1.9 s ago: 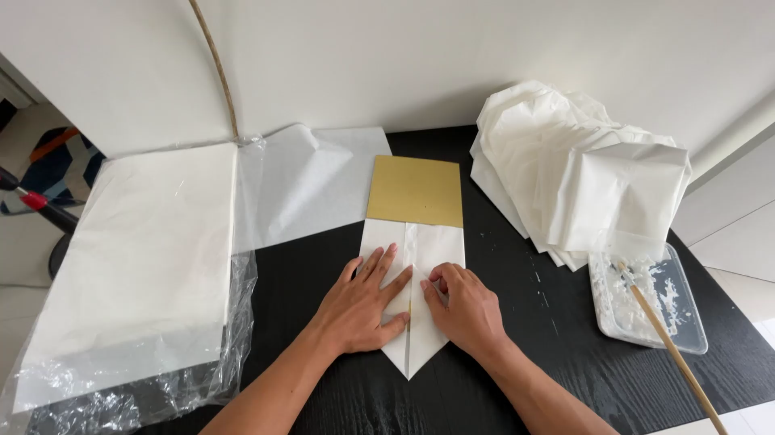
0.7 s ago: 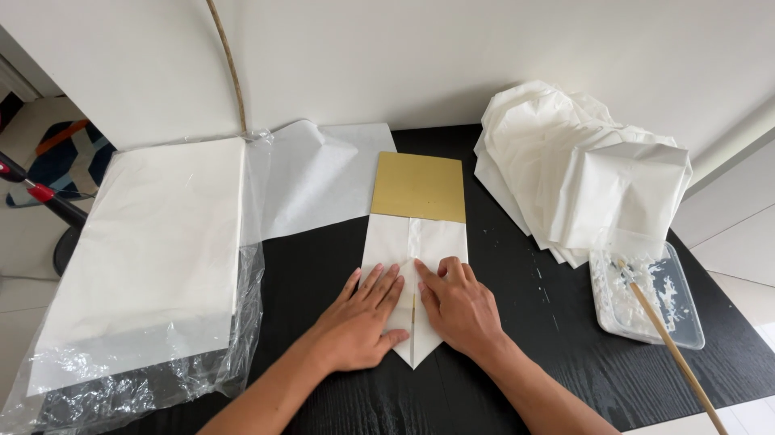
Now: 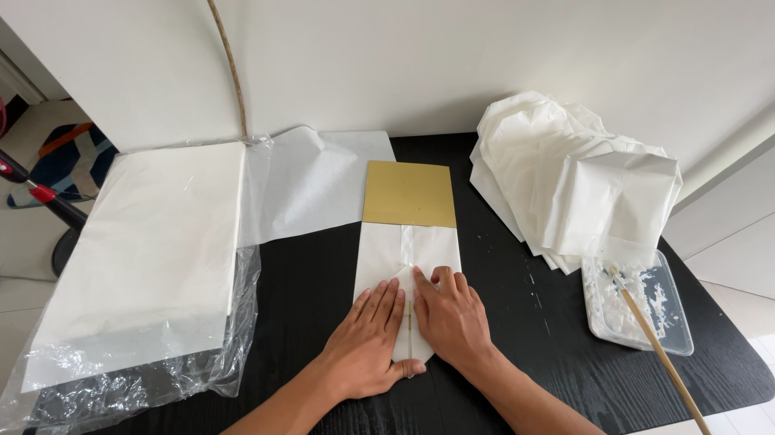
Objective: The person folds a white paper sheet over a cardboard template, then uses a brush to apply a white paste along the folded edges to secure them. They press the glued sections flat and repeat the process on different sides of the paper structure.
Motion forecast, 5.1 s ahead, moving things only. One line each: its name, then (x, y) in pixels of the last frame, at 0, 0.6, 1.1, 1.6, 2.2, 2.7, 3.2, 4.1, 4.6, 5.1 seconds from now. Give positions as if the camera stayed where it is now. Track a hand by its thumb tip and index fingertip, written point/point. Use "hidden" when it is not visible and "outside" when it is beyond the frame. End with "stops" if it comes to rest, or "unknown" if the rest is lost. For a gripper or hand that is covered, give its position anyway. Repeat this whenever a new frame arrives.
left hand: (427, 363)/(404, 293) (415, 347)/(401, 293) (433, 368)/(401, 287) (389, 292)/(385, 258) (390, 282)/(392, 279) (394, 290)/(392, 286) (396, 312)/(400, 310) (408, 311)/(403, 283) (398, 302)/(400, 283) (390, 294)/(398, 285)
right hand: (418, 293)/(416, 270) (405, 327)/(416, 283) (416, 307)/(415, 275) (421, 296)/(432, 288) (423, 288)/(427, 289) (418, 294)/(423, 288) (429, 308)/(426, 304) (482, 394)/(491, 386) unknown

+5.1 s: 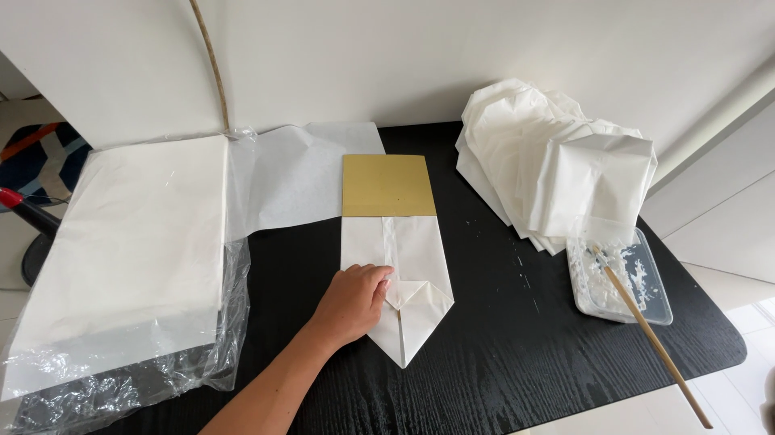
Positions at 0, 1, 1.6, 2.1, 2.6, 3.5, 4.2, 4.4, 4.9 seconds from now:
long wooden brush: (648, 334) (648, 334) (648, 334) (648, 334) (648, 334) (648, 334) (722, 350) (727, 346) (565, 308)
left hand: (384, 283)/(391, 274) (386, 294)/(391, 276) (384, 298)/(378, 269) (386, 297)/(374, 257) (371, 293)/(372, 262) (378, 282)/(375, 280) (381, 281)/(373, 282) (380, 284)/(377, 269) (372, 289)/(369, 244)
right hand: outside (417, 300)/(416, 281) (426, 294)/(420, 283) (424, 295)/(420, 281) (419, 287)/(411, 277) (616, 422)/(638, 393) outside/(750, 375) outside/(767, 382) (636, 320)/(609, 318)

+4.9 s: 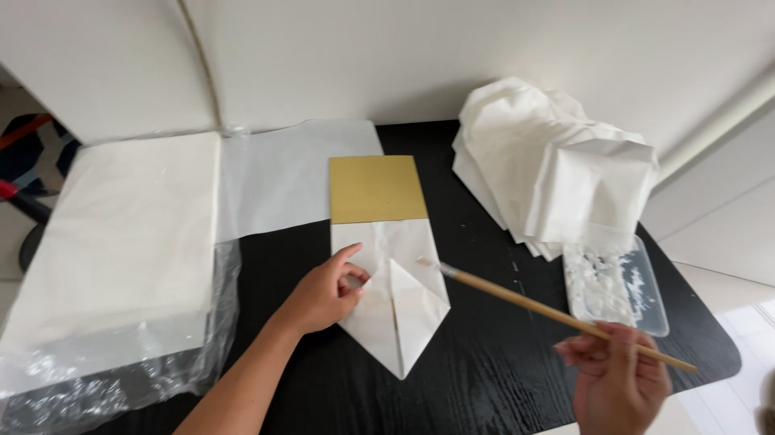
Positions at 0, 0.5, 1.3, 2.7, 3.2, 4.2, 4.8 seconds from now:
long wooden brush: (555, 314) (484, 306) (487, 303) (487, 295) (488, 295) (496, 268) (746, 336)
left hand: (360, 290)/(359, 244) (363, 299)/(348, 234) (364, 300)/(353, 235) (364, 305)/(353, 237) (366, 304)/(355, 237) (366, 306)/(362, 275) (361, 305)/(364, 261)
right hand: (627, 328)/(599, 325) (545, 304)/(519, 310) (542, 298)/(519, 307) (528, 289)/(512, 301) (529, 290)/(511, 299) (549, 262)/(530, 266) outside

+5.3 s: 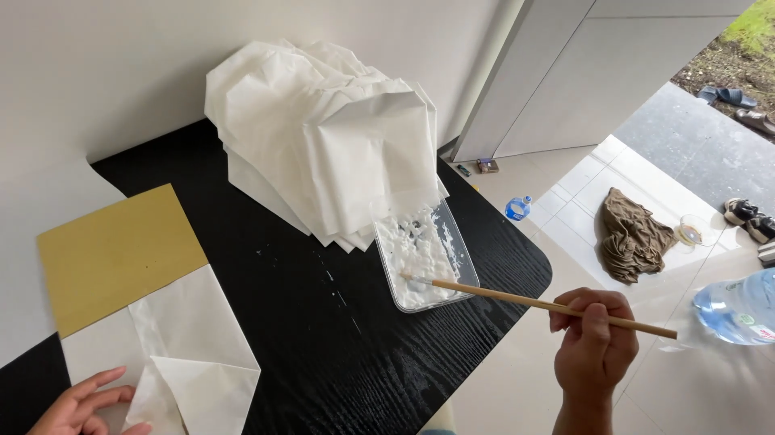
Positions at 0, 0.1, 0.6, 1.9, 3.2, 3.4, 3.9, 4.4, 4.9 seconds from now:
folded white paper bag: (163, 369) (165, 370) (175, 372) (162, 397) (163, 399) (162, 399) (160, 402) stops
long wooden brush: (535, 303) (534, 300) (567, 295) (300, 326) (332, 325) (318, 324) (294, 330) (292, 312) (279, 325)
left hand: outside/(120, 369) outside/(122, 372) (155, 423)/(136, 367) (139, 429)/(136, 380) (142, 429)/(136, 378) (141, 429)/(135, 379) (139, 433)/(134, 383) outside/(124, 385) outside/(125, 384)
right hand: (593, 303)/(571, 308) (594, 297)/(571, 304) (639, 297)/(604, 306) (354, 286)/(333, 314) (378, 285)/(361, 313) (369, 289)/(350, 311) (341, 291)/(326, 312) (346, 269)/(327, 291) (332, 282)/(314, 304)

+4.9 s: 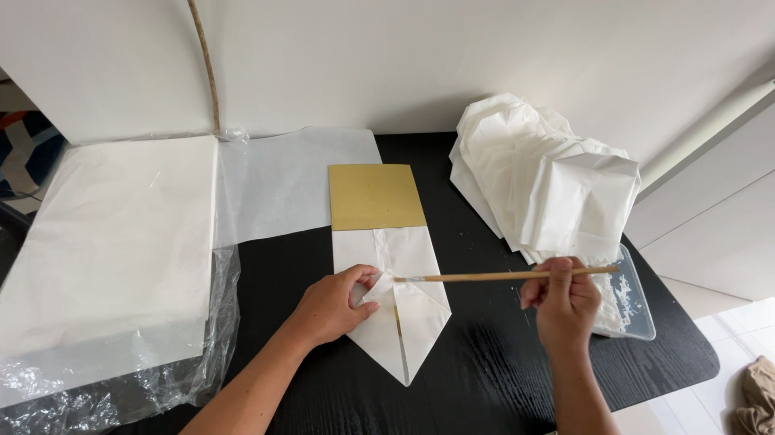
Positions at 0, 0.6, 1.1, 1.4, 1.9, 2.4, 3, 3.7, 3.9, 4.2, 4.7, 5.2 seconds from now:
long wooden brush: (507, 275) (502, 263) (498, 245) (496, 255) (504, 261) (507, 264) (500, 265) (518, 265) (503, 266) (522, 265) (502, 267) (490, 266)
right hand: (572, 258)/(541, 271) (567, 247)/(535, 258) (562, 220)/(530, 236) (559, 231)/(528, 246) (571, 242)/(536, 252) (574, 242)/(538, 255) (558, 239)/(533, 259) (577, 237)/(549, 257) (562, 240)/(538, 259) (583, 238)/(554, 256) (566, 242)/(538, 259) (551, 241)/(524, 259)

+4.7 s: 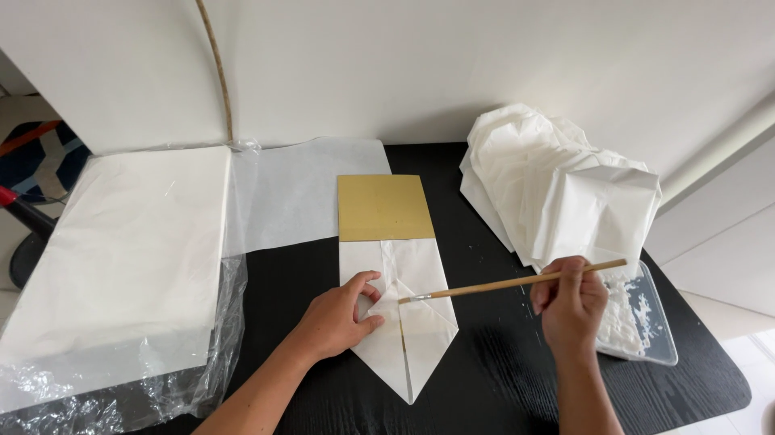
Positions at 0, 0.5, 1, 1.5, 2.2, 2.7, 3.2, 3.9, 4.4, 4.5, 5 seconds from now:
long wooden brush: (512, 283) (499, 282) (493, 286) (494, 285) (523, 281) (520, 282) (512, 280) (527, 276) (515, 275) (502, 275) (500, 283)
right hand: (579, 258)/(550, 275) (563, 258)/(534, 275) (554, 259)/(528, 277) (553, 260)/(528, 279) (583, 255)/(555, 276) (580, 255)/(550, 275) (572, 253)/(545, 275) (593, 252)/(562, 270) (580, 253)/(551, 271) (566, 253)/(540, 272) (561, 253)/(535, 274)

